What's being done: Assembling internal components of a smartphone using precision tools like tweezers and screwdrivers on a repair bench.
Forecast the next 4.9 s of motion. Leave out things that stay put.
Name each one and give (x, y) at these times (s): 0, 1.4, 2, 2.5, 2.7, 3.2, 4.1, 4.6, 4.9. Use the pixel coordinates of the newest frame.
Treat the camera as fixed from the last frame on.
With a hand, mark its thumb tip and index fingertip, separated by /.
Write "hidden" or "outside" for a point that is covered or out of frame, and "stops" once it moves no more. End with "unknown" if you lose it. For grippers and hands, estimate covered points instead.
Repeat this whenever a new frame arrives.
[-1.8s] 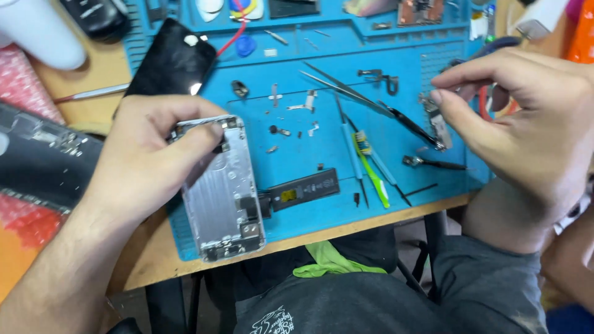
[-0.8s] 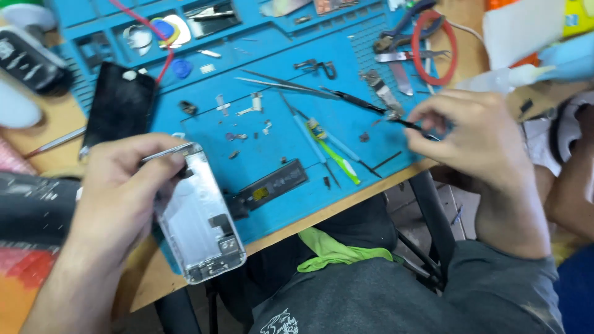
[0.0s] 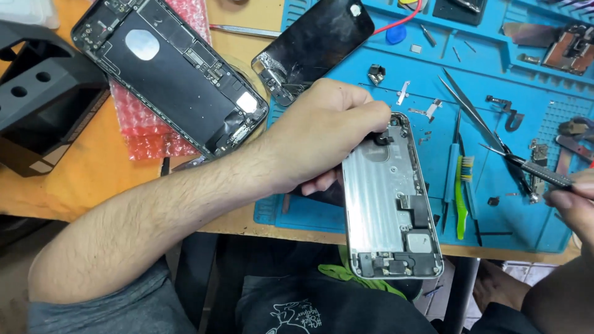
silver phone housing: (390, 197) (392, 94) (414, 121) (401, 99) (390, 97) (379, 189) (433, 204) stops
black precision screwdriver: (543, 173) (490, 105) (509, 124) (499, 120) (485, 114) (542, 112) (528, 166) (528, 161) (532, 158)
left hand: (383, 120)/(357, 136) outside/(315, 37) (282, 20)/(269, 41) (343, 49)/(330, 73) (353, 56)/(342, 78) (414, 149)/(405, 167) (444, 190)/(449, 204) (447, 192)/(453, 201) (449, 191)/(451, 197)
right hand: (560, 192)/(571, 185) (495, 107)/(513, 107) (455, 130)/(499, 119) (457, 122)/(486, 118) (454, 118)/(491, 112) (571, 107)/(589, 111) (574, 154)/(587, 146) (566, 145)/(579, 139) (572, 145)/(586, 139)

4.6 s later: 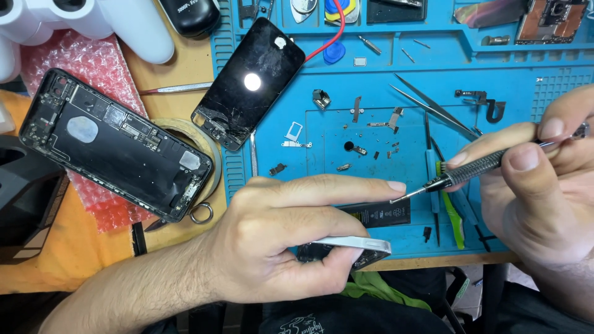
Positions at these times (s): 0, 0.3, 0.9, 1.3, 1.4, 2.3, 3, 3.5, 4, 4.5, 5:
silver phone housing: (345, 252) (345, 251) (342, 246) (343, 255) (342, 255) (326, 244) (326, 236) (318, 238) (320, 236) (328, 230) (350, 177)
black precision screwdriver: (485, 164) (488, 161) (487, 157) (485, 155) (485, 156) (498, 148) (460, 213) (410, 229) (407, 234) (416, 228) (447, 185)
left hand: (361, 235)/(367, 246) (362, 234)/(363, 242) (355, 228)/(364, 233) (354, 233)/(359, 233) (354, 234)/(358, 232) (336, 192)/(346, 190) (328, 161)/(337, 180) (325, 173)/(335, 181) (320, 172)/(338, 177) (323, 174)/(345, 170) (317, 152)/(320, 135)
right hand: (520, 143)/(538, 131) (526, 143)/(544, 131) (523, 143)/(554, 130) (518, 152)/(558, 140) (518, 154)/(559, 142) (534, 151)/(498, 132) (507, 276)/(476, 211) (429, 280)/(415, 224) (424, 272)/(410, 226) (437, 282)/(424, 224) (453, 264)/(475, 191)

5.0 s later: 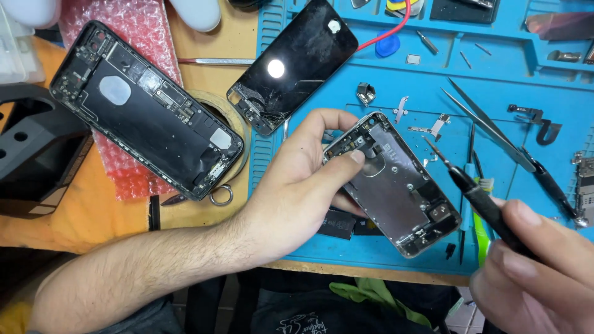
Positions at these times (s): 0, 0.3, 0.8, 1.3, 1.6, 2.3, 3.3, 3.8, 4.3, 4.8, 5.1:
silver phone housing: (392, 185) (413, 189) (424, 181) (433, 189) (434, 188) (430, 189) (430, 190) (433, 198) (442, 208) (442, 207) (426, 209)
black precision screwdriver: (487, 208) (438, 209) (439, 196) (437, 198) (433, 199) (434, 198) (445, 196) (450, 197) (463, 179) (468, 175) (466, 208)
left hand: (361, 153)/(364, 136) (374, 170)/(385, 127) (380, 180)/(391, 132) (387, 187)/(395, 144) (388, 187)/(400, 149) (386, 187)/(398, 154) (390, 193)/(400, 156) (400, 194)/(407, 124) (405, 201)/(424, 131) (400, 201)/(419, 128) (392, 198)/(403, 131)
right hand: (480, 289)/(519, 219) (446, 281)/(453, 239) (475, 211)/(490, 222) (465, 208)/(488, 244) (460, 208)/(485, 252) (462, 205)/(484, 251) (470, 202)/(466, 197) (480, 201)/(465, 196) (498, 176)/(460, 163) (503, 173)/(469, 164) (496, 217)/(472, 190)

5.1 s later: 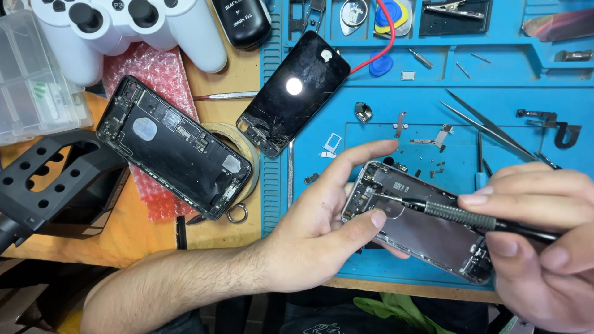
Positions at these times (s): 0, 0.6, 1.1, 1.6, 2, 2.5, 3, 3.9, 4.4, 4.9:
silver phone housing: (422, 223) (419, 221) (418, 222) (418, 222) (419, 222) (418, 222) (415, 217) (416, 205) stops
black precision screwdriver: (471, 219) (455, 211) (452, 212) (450, 210) (451, 210) (450, 209) (444, 208) (436, 201) stops
left hand: (385, 213)/(397, 146) (384, 211)/(399, 150) (385, 209)/(402, 155) (384, 209)/(402, 154) (384, 208)/(402, 154) (384, 210)/(401, 155) (381, 207)/(399, 152) (379, 207)/(394, 154) stops
right hand: (502, 228)/(477, 200) (488, 227)/(529, 242) (486, 224)/(524, 243) (485, 222)/(524, 242) (485, 222)/(523, 241) (484, 221)/(522, 240) (462, 220)/(471, 208) (444, 206)/(454, 199) (448, 209)/(447, 206) (442, 207)/(460, 211)

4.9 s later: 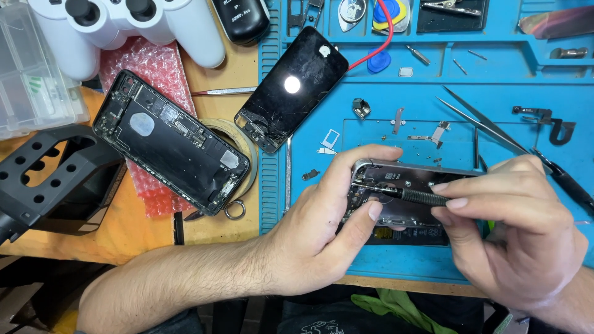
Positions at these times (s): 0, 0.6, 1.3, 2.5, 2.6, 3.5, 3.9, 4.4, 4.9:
silver phone housing: (414, 199) (414, 201) (414, 201) (410, 200) (409, 201) (412, 198) (416, 207) (412, 237) (406, 243)
black precision screwdriver: (434, 199) (434, 201) (430, 200) (422, 196) (422, 196) (431, 199) (506, 131) (405, 115) (402, 113)
left hand: (375, 204)/(392, 152) (375, 205)/(393, 151) (376, 205)/(392, 151) (376, 207)/(392, 152) (375, 207)/(392, 152) (376, 204)/(392, 148) (375, 206)/(399, 163) (374, 228)/(409, 200) (373, 234)/(409, 205)
right hand: (438, 202)/(456, 206) (432, 205)/(453, 207) (429, 207)/(449, 207) (432, 202)/(428, 209) (427, 203)/(426, 207) (440, 203)/(446, 209) (503, 133)/(491, 114) (445, 139)/(419, 114) (432, 141)/(392, 107)

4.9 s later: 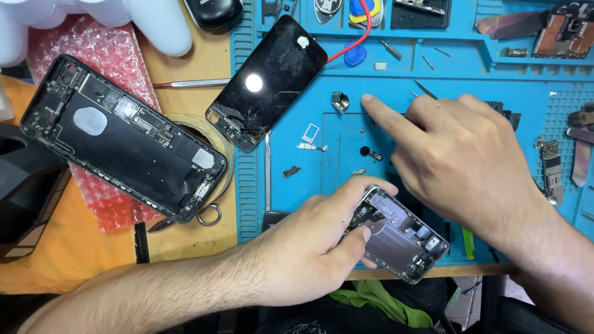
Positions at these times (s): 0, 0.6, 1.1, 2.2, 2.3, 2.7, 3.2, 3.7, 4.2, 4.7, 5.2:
silver phone housing: (395, 235) (397, 235) (399, 237) (392, 234) (392, 235) (392, 233) (392, 231) (398, 223) (398, 226) (390, 206) (392, 194)
black precision screwdriver: (381, 107) (377, 105) (413, 129) (404, 150) (404, 151) (408, 149) (437, 191) (438, 195) (438, 197) (418, 211) (401, 205)
left hand: (363, 229)/(394, 197) (364, 231)/(395, 198) (367, 231)/(394, 198) (363, 232)/(392, 196) (363, 232)/(391, 195) (362, 230)/(392, 193) (364, 229)/(389, 191) (380, 216)/(377, 141) (377, 219)/(380, 145) (367, 206)/(376, 147) (372, 198)/(384, 159)
right hand: (409, 135)/(370, 101) (413, 134)/(387, 92) (409, 121)/(421, 121) (391, 143)/(392, 143) (391, 142)/(392, 143) (396, 140)/(396, 142) (425, 216)/(408, 183) (431, 260)/(407, 190) (437, 244)/(408, 190) (420, 231)/(422, 194) (398, 223)/(397, 192)

